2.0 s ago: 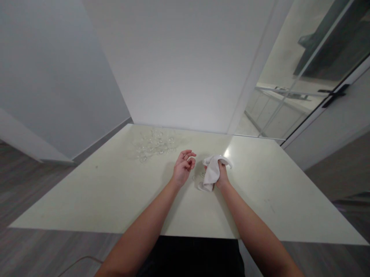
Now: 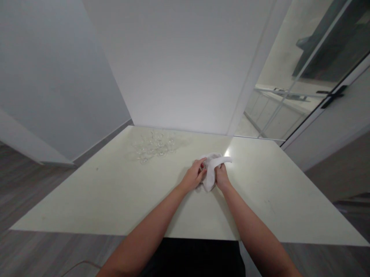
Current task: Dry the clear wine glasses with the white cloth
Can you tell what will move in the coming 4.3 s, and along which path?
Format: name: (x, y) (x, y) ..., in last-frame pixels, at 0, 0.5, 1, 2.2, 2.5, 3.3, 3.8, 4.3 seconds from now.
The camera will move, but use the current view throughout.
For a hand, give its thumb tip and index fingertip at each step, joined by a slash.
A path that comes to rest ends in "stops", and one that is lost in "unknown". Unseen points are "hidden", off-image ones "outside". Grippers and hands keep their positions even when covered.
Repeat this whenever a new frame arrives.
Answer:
left hand: (206, 170)/(207, 160) (206, 174)/(206, 166) (207, 168)/(203, 175) (209, 169)/(208, 175) (206, 168)/(204, 183) (208, 169)/(209, 175) (202, 168)/(200, 169) (205, 170)/(200, 157)
right hand: (212, 164)/(213, 159) (215, 163)/(218, 159) (215, 163)/(214, 162) (209, 167)/(210, 164) (209, 171)/(205, 173) (208, 167)/(207, 165) (212, 164)/(210, 162) (214, 161)/(208, 163)

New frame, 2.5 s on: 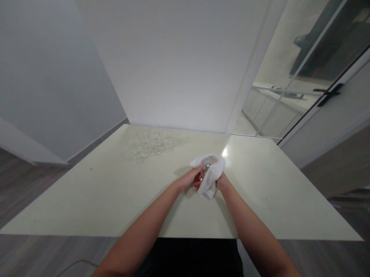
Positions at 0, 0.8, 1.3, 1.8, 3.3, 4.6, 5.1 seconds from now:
white cloth: (212, 175) (207, 171) (207, 169) (208, 174) (205, 174) (203, 179) (203, 180)
clear wine glass: (205, 168) (201, 167) (199, 166) (198, 162) (195, 171) stops
left hand: (204, 167)/(202, 182) (205, 168)/(206, 174) (199, 167)/(197, 168) (203, 169)/(197, 156) (203, 174)/(199, 170) (205, 175)/(200, 166) (204, 173)/(200, 163)
right hand: (206, 170)/(202, 172) (206, 166)/(205, 164) (209, 163)/(207, 161) (211, 160)/(205, 161) (203, 175)/(203, 176) (201, 173)/(200, 175) (202, 171)/(199, 173)

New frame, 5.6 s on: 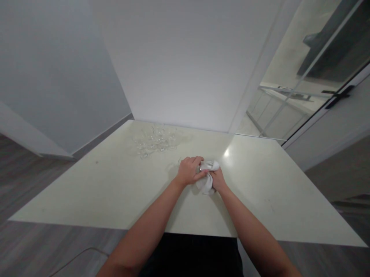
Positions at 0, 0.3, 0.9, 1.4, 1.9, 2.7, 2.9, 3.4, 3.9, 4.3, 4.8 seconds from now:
white cloth: (206, 178) (207, 181) (211, 183) (214, 182) (214, 184) (210, 180) (208, 182) (208, 182) (208, 186) (215, 187) (207, 185)
left hand: (209, 171)/(204, 163) (208, 171)/(202, 168) (209, 173)/(201, 169) (213, 175)/(206, 165) (208, 172)/(201, 165) (211, 175)/(205, 162) (209, 170)/(201, 155) (206, 165)/(201, 155) (203, 160)/(202, 156) (200, 162)/(204, 156) (200, 156)/(198, 156)
right hand: (206, 170)/(204, 171) (204, 172)/(204, 173) (206, 171)/(207, 171) (208, 168)/(211, 169) (204, 171)/(207, 169) (212, 164)/(206, 161) (206, 168)/(203, 163) (202, 169)/(200, 164) (200, 172)/(199, 173) (205, 172)/(203, 170) (201, 167)/(200, 167)

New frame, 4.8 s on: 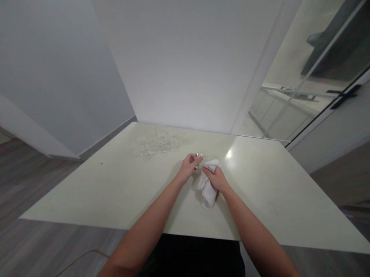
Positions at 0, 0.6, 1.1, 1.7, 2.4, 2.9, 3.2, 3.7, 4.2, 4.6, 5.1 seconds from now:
white cloth: (208, 186) (212, 184) (215, 166) (208, 174) (208, 178) (211, 177) (209, 179) (206, 182) (207, 184) (206, 183) (207, 173)
left hand: (202, 157)/(200, 157) (200, 159)/(200, 154) (188, 150)/(190, 152) (186, 150)/(188, 151) (191, 152)/(191, 153) (195, 154)/(191, 152) (198, 154)/(196, 151) (211, 169)/(202, 152) (212, 171)/(203, 154) (207, 165)/(197, 149) (204, 161)/(198, 151)
right hand: (203, 168)/(201, 168) (207, 167)/(204, 167) (222, 157)/(213, 156) (216, 163)/(209, 161) (212, 163)/(209, 167) (216, 159)/(213, 163) (215, 163)/(211, 162) (216, 160)/(212, 164) (210, 163)/(211, 172) (212, 162)/(209, 168) (201, 170)/(199, 171)

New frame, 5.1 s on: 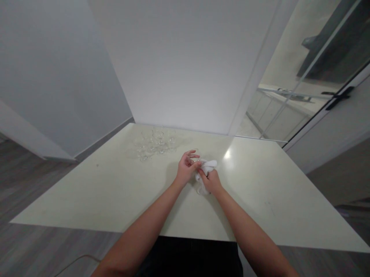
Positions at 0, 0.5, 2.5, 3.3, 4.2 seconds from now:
white cloth: (205, 175) (199, 174) (193, 173) hidden (197, 175)
clear wine glass: (194, 162) (185, 158) (233, 159) (235, 157) (235, 157)
left hand: (202, 162)/(195, 152) (179, 149)/(177, 146) (242, 179)/(236, 165) (233, 167)/(232, 158) (179, 139)/(179, 137)
right hand: (198, 171)/(196, 172) (205, 167)/(203, 172) (192, 176)/(192, 170) unknown

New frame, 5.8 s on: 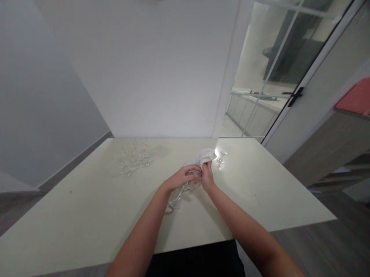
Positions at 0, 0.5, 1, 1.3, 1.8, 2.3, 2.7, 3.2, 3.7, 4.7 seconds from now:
white cloth: (205, 158) (201, 166) (196, 174) (194, 178) (199, 169) (194, 168) (195, 167) (191, 173) stops
clear wine glass: (185, 189) (193, 188) (180, 175) (190, 168) (194, 169) (194, 162) (192, 167) (187, 168) stops
left hand: (199, 177)/(202, 173) (204, 175)/(204, 163) (181, 158)/(184, 158) (187, 164)/(189, 155) (195, 178)/(196, 164) (186, 171)/(190, 159) (188, 171)/(191, 168) (178, 162)/(183, 166) (175, 161)/(181, 165) (178, 162)/(180, 165)

